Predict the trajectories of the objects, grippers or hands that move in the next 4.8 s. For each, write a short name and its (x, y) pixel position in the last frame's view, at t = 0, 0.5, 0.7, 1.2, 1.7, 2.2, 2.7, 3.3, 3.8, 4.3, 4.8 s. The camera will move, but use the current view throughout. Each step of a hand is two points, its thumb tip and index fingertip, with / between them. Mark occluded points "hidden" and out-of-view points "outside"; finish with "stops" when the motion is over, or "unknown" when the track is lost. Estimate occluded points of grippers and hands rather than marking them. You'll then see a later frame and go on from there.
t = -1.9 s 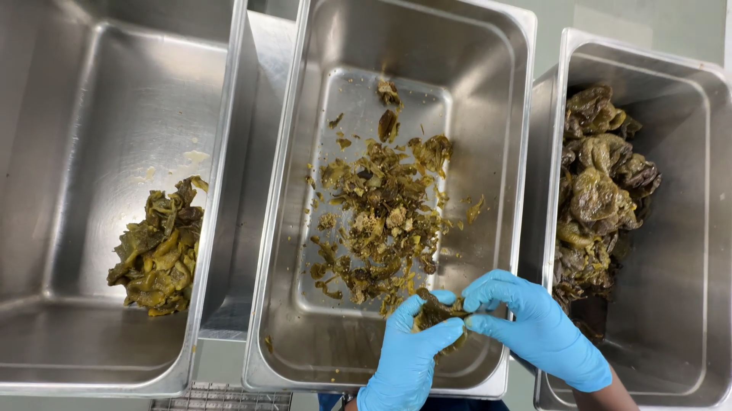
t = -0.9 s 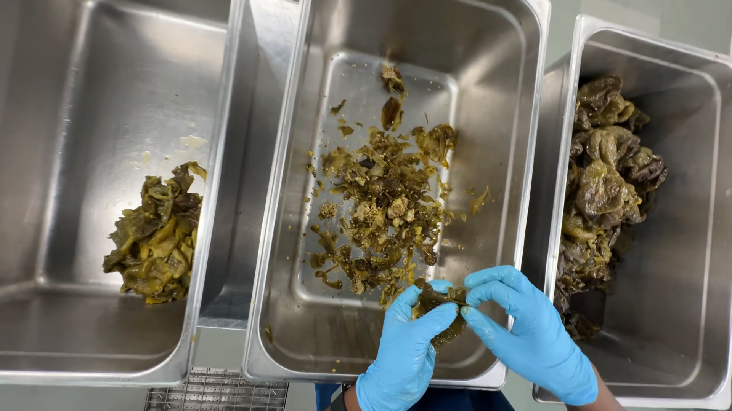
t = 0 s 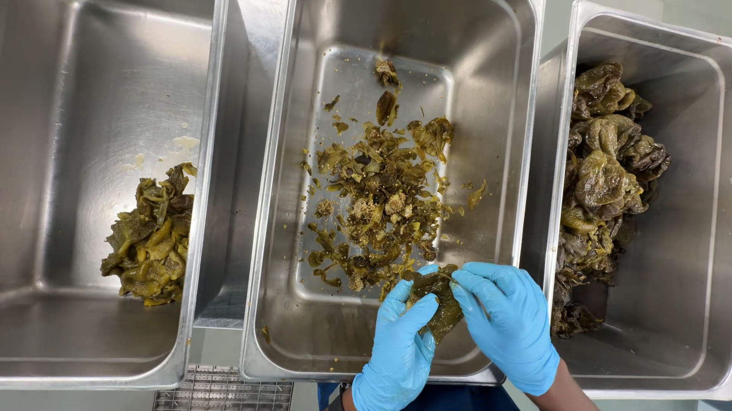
roasted green pepper piece: (438, 299) (433, 297) (433, 297) (437, 298) (425, 296) (420, 296) (417, 297) (423, 301) (433, 315) (452, 318) (468, 329)
left hand: (429, 299)/(430, 273) (430, 294)/(434, 270) (429, 294)/(433, 269) (412, 307)/(427, 267) (398, 295)/(422, 264) (374, 290)/(410, 263) (389, 303)/(411, 267) (409, 327)/(421, 272) (455, 351)/(449, 285) (461, 334)/(455, 293) (455, 317)/(466, 294)
right hand: (454, 291)/(459, 275) (449, 306)/(450, 287) (452, 310)/(452, 292) (456, 347)/(473, 329) (447, 314)/(449, 294) (438, 361)/(455, 340) (424, 312)/(429, 298) (464, 308)/(453, 289) (459, 329)/(436, 320) (430, 288)/(419, 279) (431, 253)/(421, 245)

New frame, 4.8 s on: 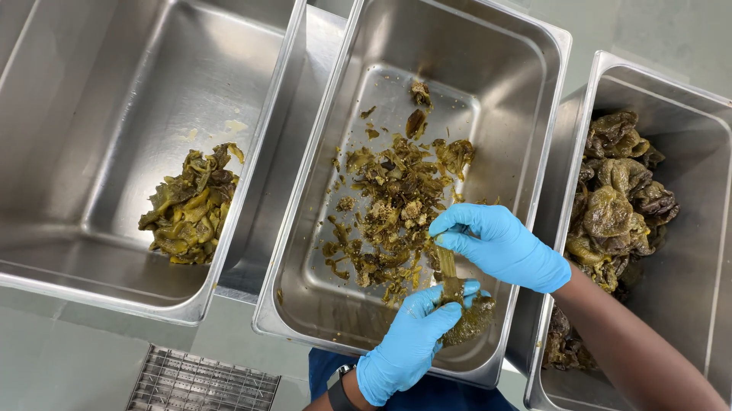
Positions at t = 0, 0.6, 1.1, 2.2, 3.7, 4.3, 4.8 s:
roasted green pepper piece: (467, 316) (465, 318) (440, 298) (437, 296) (421, 284) stops
left hand: (455, 306)/(468, 289) (457, 316)/(468, 282) (426, 292)/(437, 258) (415, 287)/(435, 261) (352, 290)/(407, 253) (368, 284)/(418, 252) (391, 294)/(412, 253)
right hand: (441, 241)/(432, 234) (461, 195)/(443, 185) (478, 167)/(463, 148) (452, 188)/(444, 173) (429, 322)/(428, 299) (428, 313)/(429, 299) (427, 320)/(429, 307)

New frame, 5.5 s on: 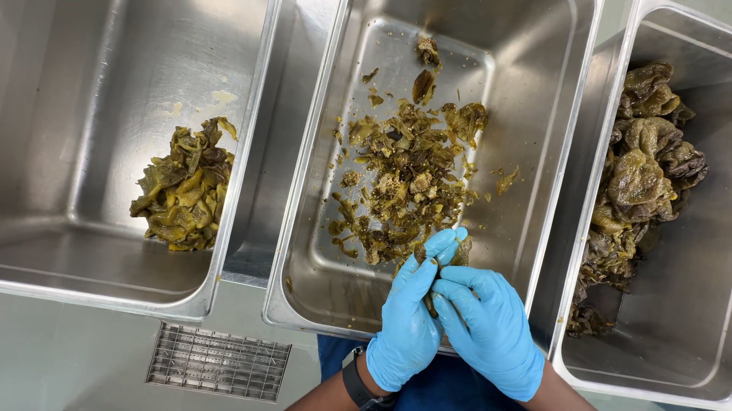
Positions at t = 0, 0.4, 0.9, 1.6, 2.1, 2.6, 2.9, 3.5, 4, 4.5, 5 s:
roasted green pepper piece: (439, 274) (441, 276) (437, 272) (432, 279) (428, 275) (432, 269) (434, 275) (440, 275) (467, 273) (462, 305) (446, 281)
left hand: (424, 262)/(445, 233) (417, 259)/(439, 239) (410, 259)/(434, 235) (413, 261)/(432, 231) (395, 259)/(419, 227) (387, 258)/(419, 229) (385, 259)/(416, 229) (384, 263)/(424, 231) (402, 264)/(439, 233) (432, 302)/(452, 251) (444, 307)/(431, 250)
right hand: (436, 302)/(439, 281) (438, 311)/(442, 297) (433, 317)/(438, 302) (452, 313)/(447, 315) (521, 285)/(515, 269) (484, 265)/(478, 258) (455, 277)/(479, 267) (479, 250)/(455, 235) (490, 272)/(489, 261) (484, 305)/(468, 253) (480, 298)/(485, 273)

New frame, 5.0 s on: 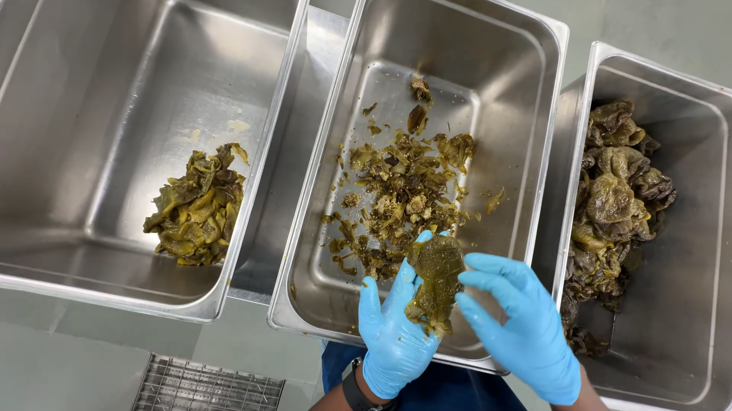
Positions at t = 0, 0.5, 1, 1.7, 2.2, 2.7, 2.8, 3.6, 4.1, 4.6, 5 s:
roasted green pepper piece: (435, 282) (435, 279) (435, 283) (444, 265) (450, 266) (450, 266) (451, 268) (460, 278) (453, 281) (454, 293) (451, 282)
left hand: (433, 304)/(421, 256) (380, 276)/(430, 246) (377, 277)/(431, 255) (458, 289)/(452, 252) (458, 288)/(455, 251) (458, 282)/(453, 253) (457, 281)/(453, 255) (452, 291)/(459, 262) (437, 295)/(448, 259) (435, 308)/(450, 271) (438, 306)/(449, 263)
right hand: (466, 297)/(469, 273) (468, 305)/(458, 280) (459, 295)/(455, 281) (471, 280)/(471, 267) (505, 248)/(498, 243) (479, 269)/(480, 249) (486, 262)/(484, 247) (503, 212)/(497, 200) (496, 214)/(489, 204) (514, 222)/(494, 210) (484, 216)/(468, 188)

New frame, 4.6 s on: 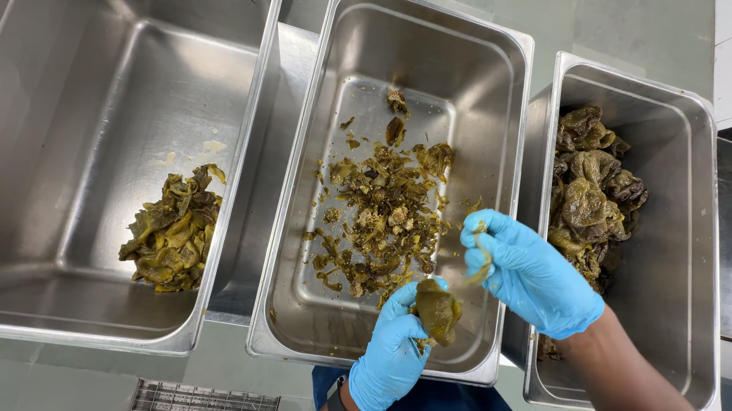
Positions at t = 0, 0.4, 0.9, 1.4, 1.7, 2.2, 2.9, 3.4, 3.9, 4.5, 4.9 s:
roasted green pepper piece: (437, 311) (433, 300) (417, 289) (410, 279) (404, 273) (411, 274) (414, 292) (413, 294) (462, 325) (460, 316) (461, 306)
left hand: (419, 327)/(433, 288) (421, 326)/(431, 281) (413, 290)/(416, 267) (412, 287)/(411, 266) (409, 284)/(405, 262) (410, 287)/(407, 263) (420, 329)/(397, 287) (394, 308)/(395, 278) (427, 347)/(440, 307) (437, 317)/(451, 300) (398, 281)/(442, 282)
right hand: (489, 241)/(470, 228) (462, 233)/(446, 205) (453, 291)/(438, 274) (435, 300)/(440, 275) (423, 289)/(431, 269) (450, 272)/(447, 262) (479, 217)/(483, 209) (448, 220)/(437, 194) (495, 274)/(483, 251) (473, 299)/(460, 274) (478, 313)/(460, 281)

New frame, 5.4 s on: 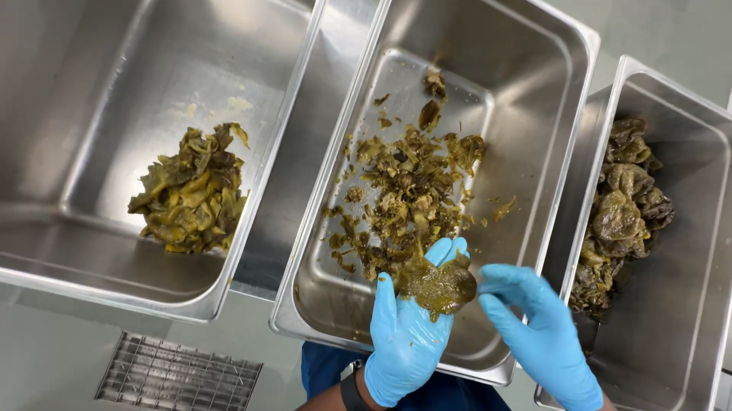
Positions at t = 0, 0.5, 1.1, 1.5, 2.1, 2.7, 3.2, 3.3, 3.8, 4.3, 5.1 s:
roasted green pepper piece: (436, 283) (430, 281) (439, 281) (443, 278) (453, 285) (448, 267) (446, 273) (442, 269) (443, 264) (442, 267) (443, 271)
left hand: (382, 275)/(442, 248) (384, 279)/(445, 255) (463, 306)/(466, 277) (455, 296)/(460, 279) (465, 301)/(470, 293) (457, 295)/(463, 277) (451, 292)/(453, 271) (450, 291)/(451, 271) (453, 286)/(453, 266) (452, 286)/(454, 269) (448, 289)/(444, 262)
right hand: (484, 304)/(485, 275) (455, 313)/(458, 286) (469, 289)/(470, 275) (468, 271)/(474, 260) (457, 273)/(462, 262) (464, 289)/(478, 253) (491, 261)/(490, 243) (478, 274)/(483, 246) (481, 264)/(486, 241) (469, 270)/(473, 256) (495, 239)/(498, 227)

